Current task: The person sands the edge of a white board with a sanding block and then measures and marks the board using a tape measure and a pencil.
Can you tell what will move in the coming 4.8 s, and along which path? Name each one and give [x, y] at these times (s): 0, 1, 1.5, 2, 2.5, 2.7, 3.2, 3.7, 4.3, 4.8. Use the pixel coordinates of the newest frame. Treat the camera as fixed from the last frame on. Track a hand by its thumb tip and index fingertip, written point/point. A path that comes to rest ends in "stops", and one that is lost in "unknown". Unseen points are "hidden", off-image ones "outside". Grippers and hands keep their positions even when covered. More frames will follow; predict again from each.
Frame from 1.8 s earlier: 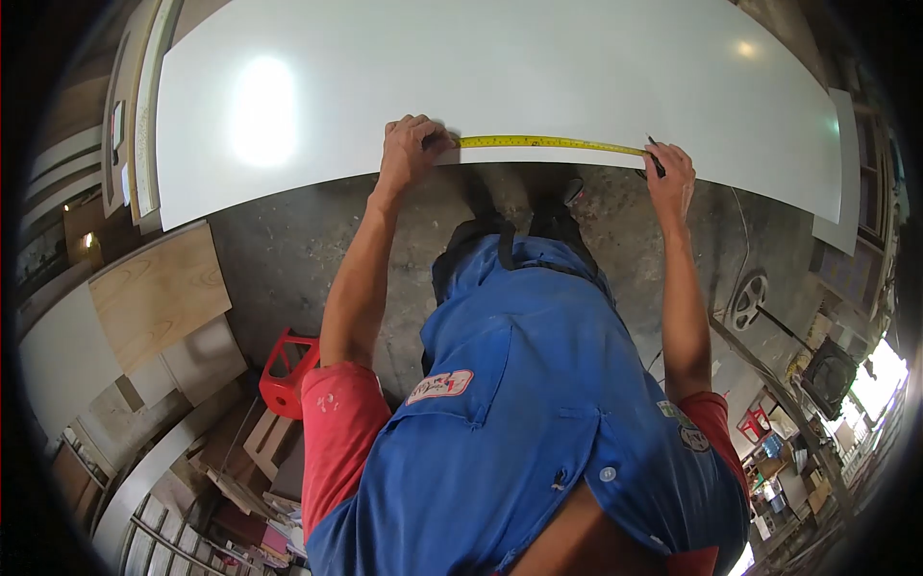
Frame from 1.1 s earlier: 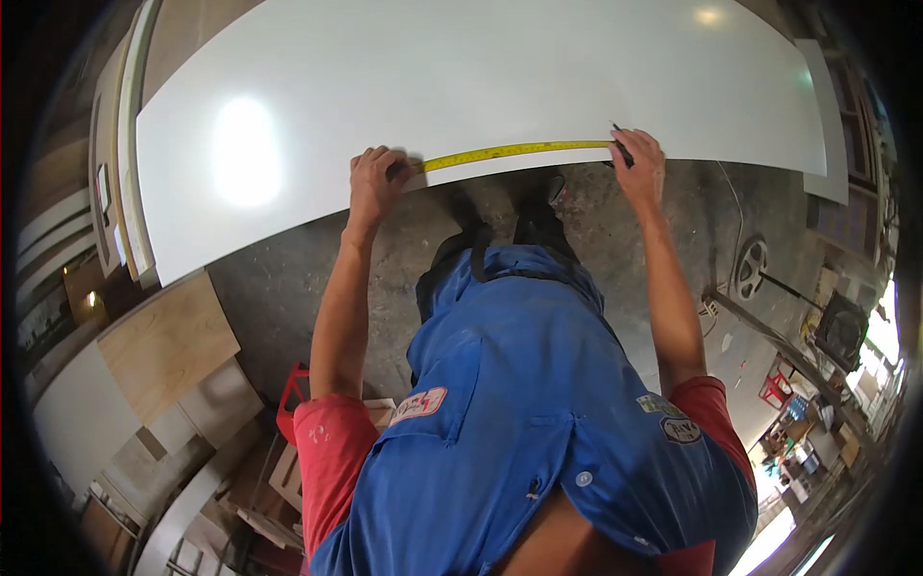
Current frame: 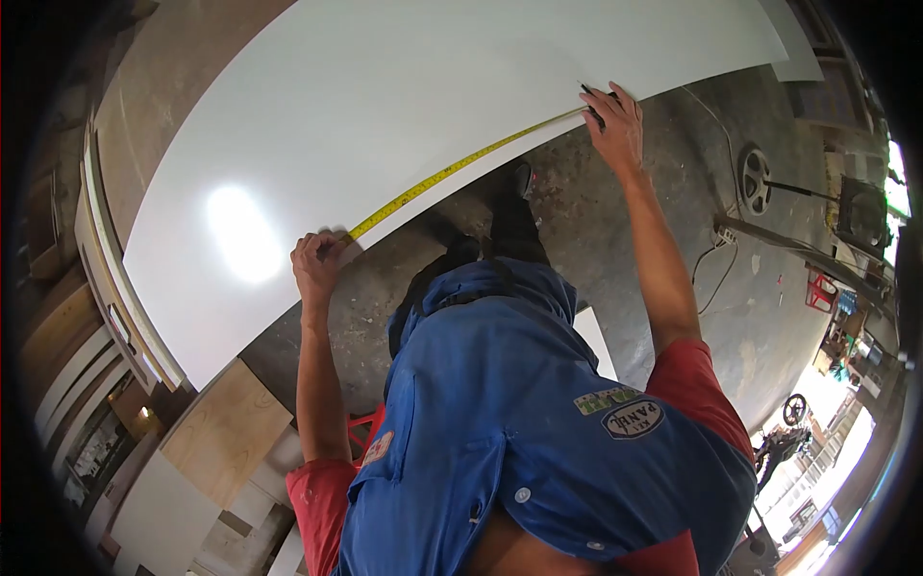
yellow tape measure with black case: [469, 160] [458, 169] [467, 163] [466, 164] [463, 165] [462, 166] [462, 167] [503, 132] [572, 83] [595, 90]
black pencil: [593, 101] [556, 134] [549, 133] [551, 131] [550, 132] [549, 132] [547, 108] [576, 105] [633, 35] [663, 53]
left hand: [341, 240]/[335, 240] [340, 240]/[333, 239] [340, 239]/[331, 238] [339, 240]/[332, 239] [339, 240]/[331, 240] [339, 240]/[331, 240] [338, 239]/[332, 238] [351, 210]/[344, 208] [473, 152]/[468, 148] [497, 138]/[490, 133]
right hand: [587, 107]/[583, 90] [549, 137]/[547, 131] [544, 131]/[543, 128] [544, 132]/[543, 129] [545, 131]/[543, 128] [545, 131]/[542, 128] [550, 127]/[543, 116] [575, 108]/[571, 107] [635, 37]/[633, 36] [663, 57]/[663, 57]

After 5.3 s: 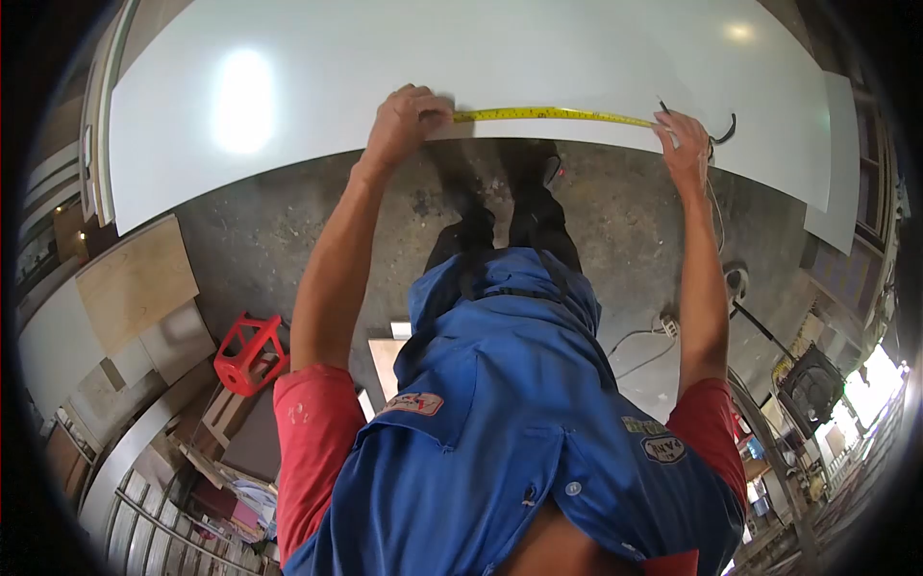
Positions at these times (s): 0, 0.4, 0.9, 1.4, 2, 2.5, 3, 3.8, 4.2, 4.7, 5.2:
black pencil: [669, 118] [670, 127] [665, 128] [617, 126] [521, 118] [520, 120] [517, 121] [511, 125] stops
right hand: [659, 121]/[662, 114] [661, 127]/[662, 124] [650, 133]/[654, 121] [600, 121]/[601, 106] [506, 115]/[504, 112] [506, 119]/[505, 115] [502, 120]/[502, 115] [497, 125]/[498, 118] stops

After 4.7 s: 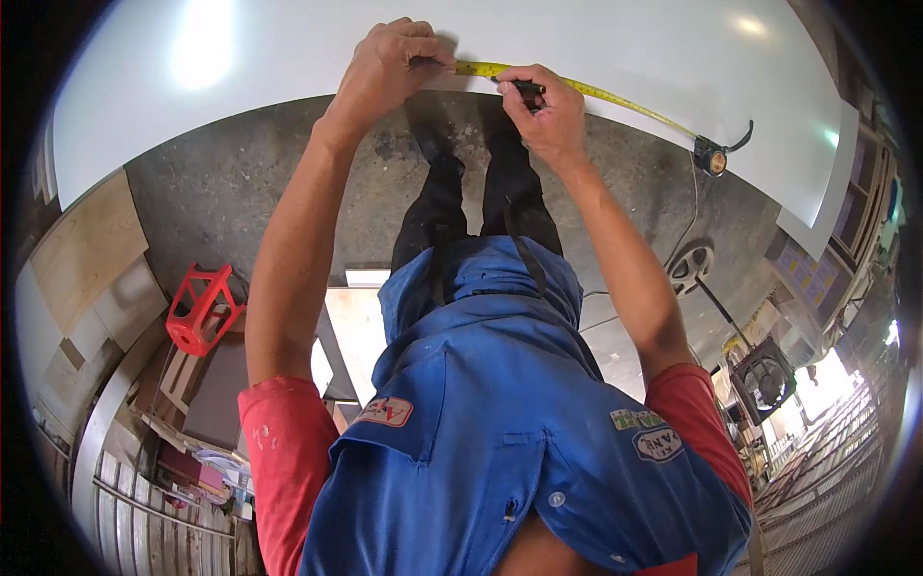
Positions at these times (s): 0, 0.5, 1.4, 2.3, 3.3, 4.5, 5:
yellow tape measure with black case: [600, 94] [601, 94] [601, 92] [602, 91] [562, 114] [197, 309] [190, 326]
black pencil: [519, 85] [519, 84] [716, 139] [714, 132] [692, 140] hidden hidden
left hand: [440, 61]/[446, 52] [442, 61]/[447, 55] [444, 58]/[447, 49] [457, 61]/[454, 52] [427, 100]/[427, 93] [250, 344]/[251, 344] [291, 329]/[298, 323]
right hand: [502, 85]/[505, 75] [503, 85]/[505, 75] [685, 131]/[707, 117] [688, 137]/[706, 117] [673, 148]/[675, 136] [166, 289]/[167, 281] [166, 316]/[166, 309]

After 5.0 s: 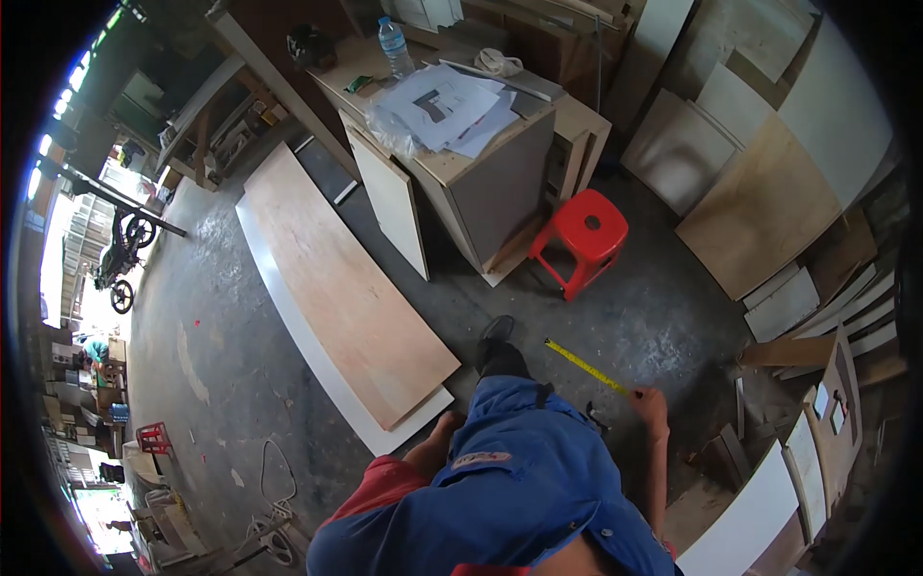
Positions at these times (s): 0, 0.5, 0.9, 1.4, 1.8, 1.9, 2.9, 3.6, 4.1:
yellow tape measure with black case: [594, 372] [560, 351] [562, 358] [559, 347] [539, 350] [536, 351] [452, 539] outside outside
left hand: [469, 413]/[466, 414] [446, 270]/[450, 270] [459, 311]/[460, 315] [458, 290]/[460, 293] [448, 304]/[451, 305] [448, 304]/[451, 306] [518, 490]/[512, 484] outside outside
right hand: [630, 389]/[633, 391] [579, 380]/[582, 386] [574, 393]/[577, 398] [572, 377]/[575, 382] [550, 388]/[554, 394] [546, 392]/[549, 398] [421, 540]/[420, 538] outside outside

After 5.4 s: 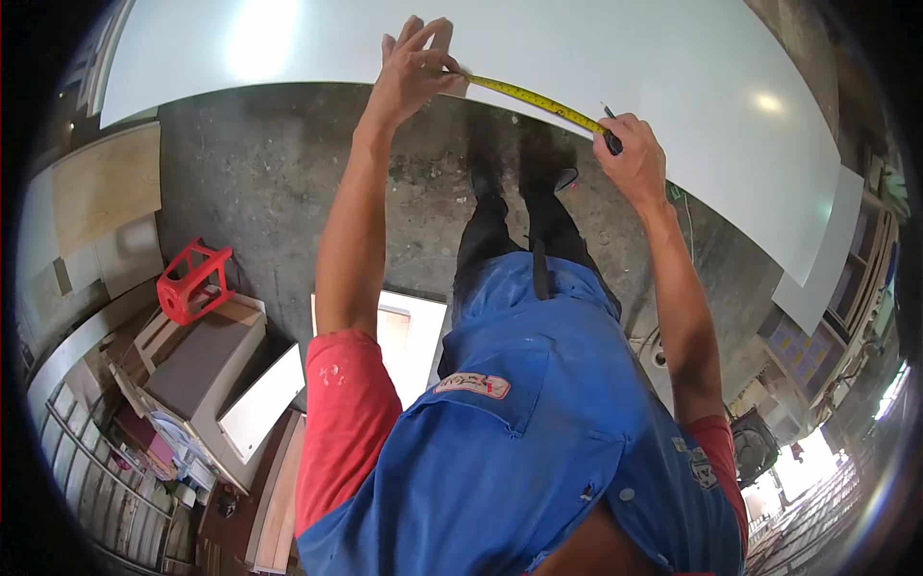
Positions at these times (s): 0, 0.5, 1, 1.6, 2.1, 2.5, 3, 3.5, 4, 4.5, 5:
yellow tape measure with black case: [545, 104] [543, 103] [542, 104] [542, 102] [605, 131] [629, 148] [620, 142] [617, 138] [641, 148] [596, 128] [628, 138]
black pencil: [610, 115] [609, 113] [609, 114] [610, 115] [718, 185] [738, 208] [723, 188] [723, 187] [724, 185] [724, 184] [720, 201]
left hand: [458, 74]/[458, 65] [458, 79]/[455, 74] [460, 79]/[457, 72] [451, 69]/[450, 63] [444, 72]/[436, 69] [429, 75]/[427, 69] [426, 74]/[425, 70] [429, 75]/[426, 69] [651, 151]/[658, 136] [678, 167]/[678, 161] [677, 170]/[678, 163]
right hand: [600, 132]/[604, 119] [598, 132]/[603, 119] [598, 131]/[602, 119] [596, 133]/[603, 120] [706, 189]/[711, 183] [721, 206]/[730, 211] [700, 188]/[714, 193] [695, 183]/[712, 190] [696, 184]/[712, 188] [697, 183]/[714, 183] [715, 189]/[716, 176]

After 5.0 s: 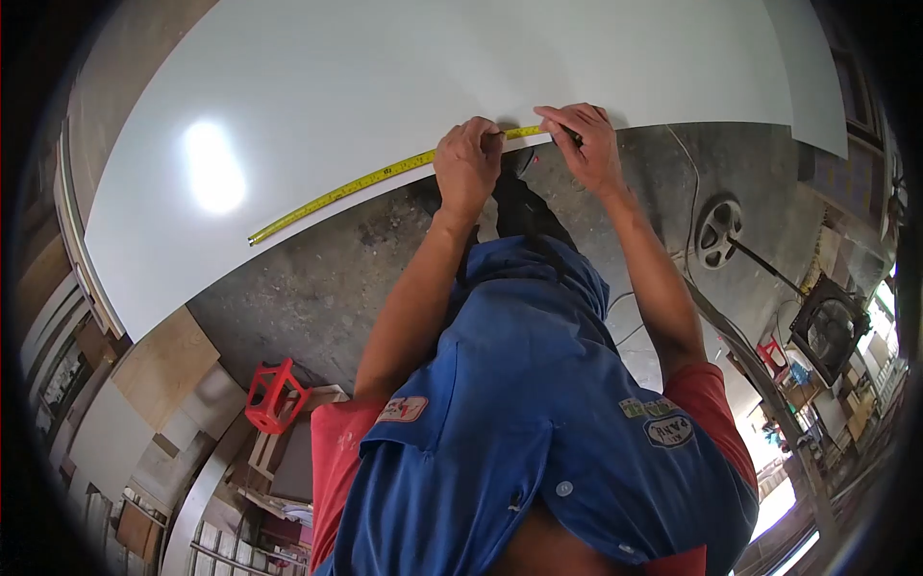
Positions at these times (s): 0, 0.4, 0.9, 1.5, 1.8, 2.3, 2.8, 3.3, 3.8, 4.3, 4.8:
black pencil: [565, 130] [554, 142] [549, 143] [548, 144] [546, 147] [547, 147] [547, 145] [552, 143] [579, 133] [572, 134] [561, 137]
right hand: [551, 121]/[539, 107] [540, 140]/[538, 130] [536, 142]/[532, 132] [536, 142]/[531, 132] [535, 143]/[531, 135] [536, 142]/[531, 134] [536, 142]/[531, 134] [540, 143]/[536, 134] [567, 134]/[563, 125] [562, 134]/[558, 124] [550, 137]/[544, 127]

